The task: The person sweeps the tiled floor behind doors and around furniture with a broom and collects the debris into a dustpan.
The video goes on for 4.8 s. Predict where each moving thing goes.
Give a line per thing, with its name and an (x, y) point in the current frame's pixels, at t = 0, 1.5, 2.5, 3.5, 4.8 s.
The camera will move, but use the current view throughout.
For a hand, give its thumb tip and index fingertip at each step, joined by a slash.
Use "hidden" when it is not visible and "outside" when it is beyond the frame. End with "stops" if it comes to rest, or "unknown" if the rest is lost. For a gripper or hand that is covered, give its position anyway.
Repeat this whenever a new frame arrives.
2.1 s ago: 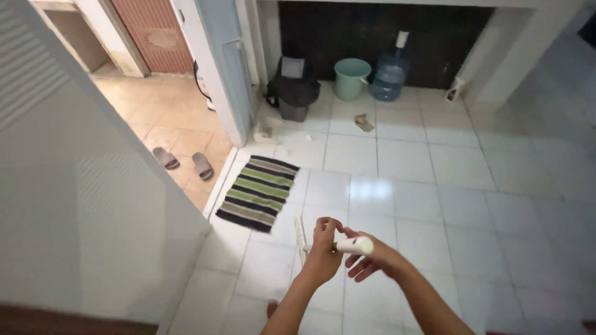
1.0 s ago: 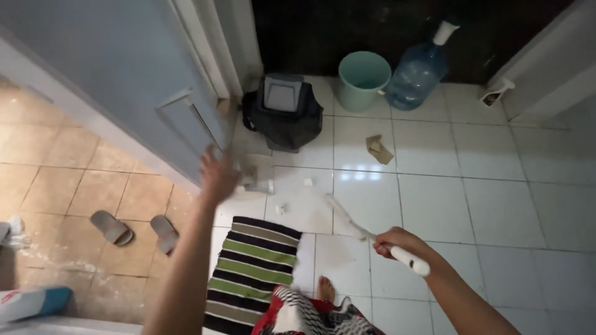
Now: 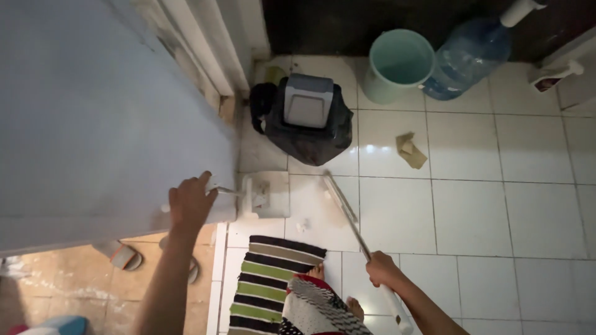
white broom with metal handle: (361, 242) (348, 294) outside outside outside
long-handled cream dustpan: (263, 195) (271, 248) outside outside outside
crumpled white paper wad: (304, 225) (269, 232) outside outside outside
left hand: (215, 191)/(207, 175) (209, 238)/(214, 227) outside outside outside
right hand: (372, 265)/(369, 269) outside outside outside outside

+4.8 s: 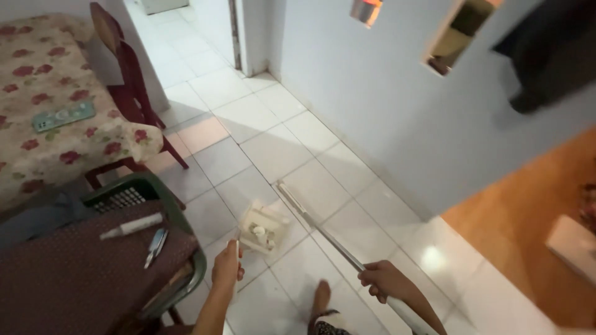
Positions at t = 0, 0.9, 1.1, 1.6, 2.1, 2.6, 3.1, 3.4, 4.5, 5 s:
white broom with metal handle: (340, 248) (299, 112) (282, 94) (237, 56) (263, 76) (245, 51) (270, 63) (292, 64) (302, 75) (309, 88)
long-handled cream dustpan: (262, 231) (247, 123) (238, 108) (208, 68) (204, 68) (208, 68) (213, 69) (213, 67) (221, 58) (233, 67)
crumpled white paper wad: (259, 231) (245, 124) (236, 109) (206, 68) (202, 68) (206, 68) (211, 70) (211, 66) (220, 58) (231, 65)
left hand: (233, 243)/(241, 259) (233, 135)/(244, 147) (225, 120)/(237, 132) (209, 90)/(223, 99) (198, 86)/(211, 97) (197, 81)/(209, 92) (199, 80)/(210, 91) (199, 73)/(209, 86) (197, 63)/(204, 78) (206, 62)/(211, 77)
right hand: (361, 273)/(362, 280) (315, 124)/(319, 126) (302, 109)/(305, 111) (258, 68)/(259, 71) (289, 72)/(287, 77) (275, 46)/(268, 50) (299, 50)/(290, 58) (321, 50)/(319, 56) (328, 79)/(326, 80) (326, 102)/(324, 101)

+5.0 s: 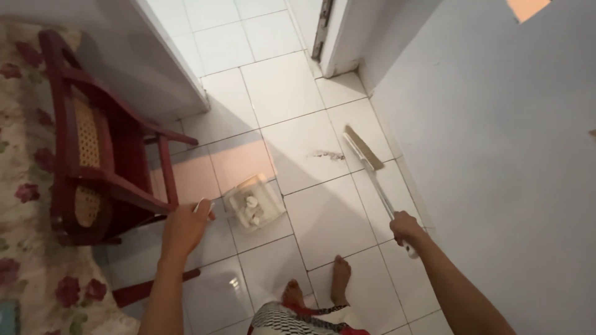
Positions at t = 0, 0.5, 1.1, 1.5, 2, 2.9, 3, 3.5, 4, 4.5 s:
white broom with metal handle: (379, 191) (361, 203) (324, 234) (348, 198) (311, 227) (326, 199) (314, 216) (296, 164) (277, 220) (260, 177)
long-handled cream dustpan: (253, 205) (256, 214) (252, 216) (254, 214) (244, 212) (234, 215) (231, 214) (226, 221) (213, 224) (223, 233)
crumpled white paper wad: (251, 201) (253, 212) (251, 213) (252, 211) hidden hidden hidden hidden hidden hidden
left hand: (205, 202)/(209, 222) (202, 201)/(207, 222) (211, 188)/(215, 209) (202, 191)/(208, 210) (196, 187)/(197, 204) (178, 202)/(178, 218) (174, 203)/(174, 220) (170, 226)/(175, 240) (161, 234)/(173, 245) (180, 260)/(190, 264)
right hand: (396, 233)/(395, 222) (386, 237)/(380, 224) (362, 266)/(358, 251) (388, 240)/(384, 224) (362, 263)/(357, 249) (353, 235)/(353, 221) (342, 246)/(340, 231) (331, 191)/(328, 181) (310, 246)/(305, 234) (308, 195)/(300, 188)

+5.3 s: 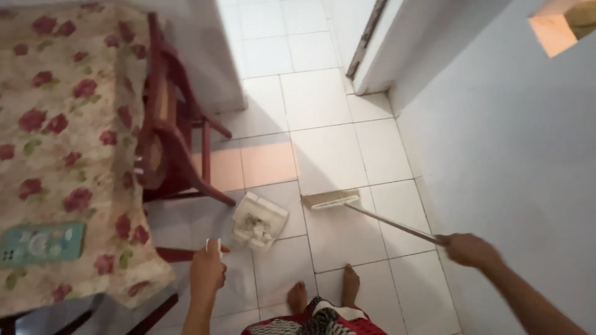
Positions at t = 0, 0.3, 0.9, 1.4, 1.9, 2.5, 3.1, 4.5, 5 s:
white broom with metal handle: (389, 222) (406, 158) (420, 166) (487, 134) (455, 169) (461, 197) (372, 172) (431, 229) (432, 253)
long-handled cream dustpan: (258, 221) (302, 181) (353, 148) (386, 129) (368, 146) (357, 165) (307, 206) (311, 226) (321, 246)
left hand: (213, 242)/(228, 253) (271, 222)/(273, 223) (330, 195)/(339, 201) (371, 181)/(378, 187) (342, 205)/(336, 211) (319, 226)/(317, 234) (267, 266)/(264, 274) (270, 244)/(261, 253) (273, 242)/(261, 244)
right hand: (449, 245)/(435, 235) (452, 181)/(444, 175) (457, 194)/(448, 186) (532, 155)/(521, 148) (483, 199)/(476, 189) (513, 238)/(505, 226) (406, 201)/(396, 190) (493, 265)/(480, 252) (456, 301)/(452, 281)

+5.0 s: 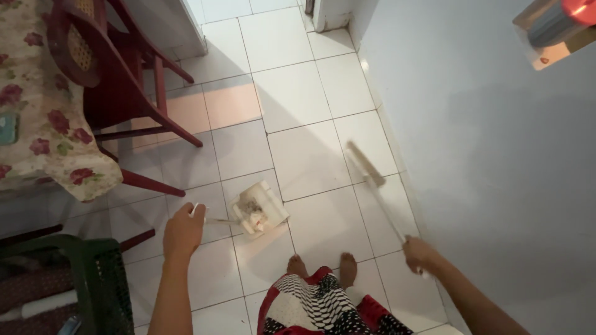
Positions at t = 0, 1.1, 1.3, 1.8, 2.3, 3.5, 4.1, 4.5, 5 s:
white broom with metal handle: (388, 214) (362, 220) (307, 235) (308, 187) (244, 235) (205, 254) (213, 278) outside outside
long-handled cream dustpan: (259, 209) (234, 208) (227, 211) (195, 227) (162, 240) (132, 260) (137, 309) outside outside
left hand: (202, 206)/(195, 210) (166, 214)/(164, 214) (163, 213)/(165, 217) (110, 245)/(118, 247) (76, 265)/(86, 268) (57, 292)/(71, 304) outside outside outside
right hand: (409, 259)/(407, 240) (383, 259)/(376, 236) (341, 277)/(335, 256) (349, 231)/(348, 215) (282, 258)/(279, 249) (263, 279)/(254, 261) (268, 305)/(268, 282) outside/(204, 313) outside

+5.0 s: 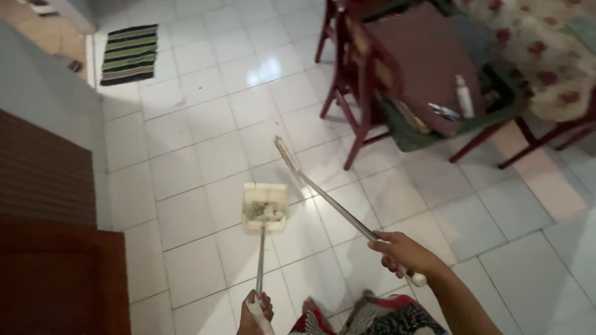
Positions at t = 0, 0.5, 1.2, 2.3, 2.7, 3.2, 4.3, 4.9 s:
white broom with metal handle: (337, 207) (312, 159) (276, 68) outside outside outside outside outside
long-handled cream dustpan: (264, 207) (245, 170) (203, 37) outside outside outside outside outside
left hand: (260, 291)/(263, 295) (245, 240)/(249, 247) (213, 102)/(216, 109) outside outside outside outside outside
right hand: (371, 245)/(370, 240) (351, 185)/(351, 196) (302, 95)/(305, 101) outside outside outside outside outside

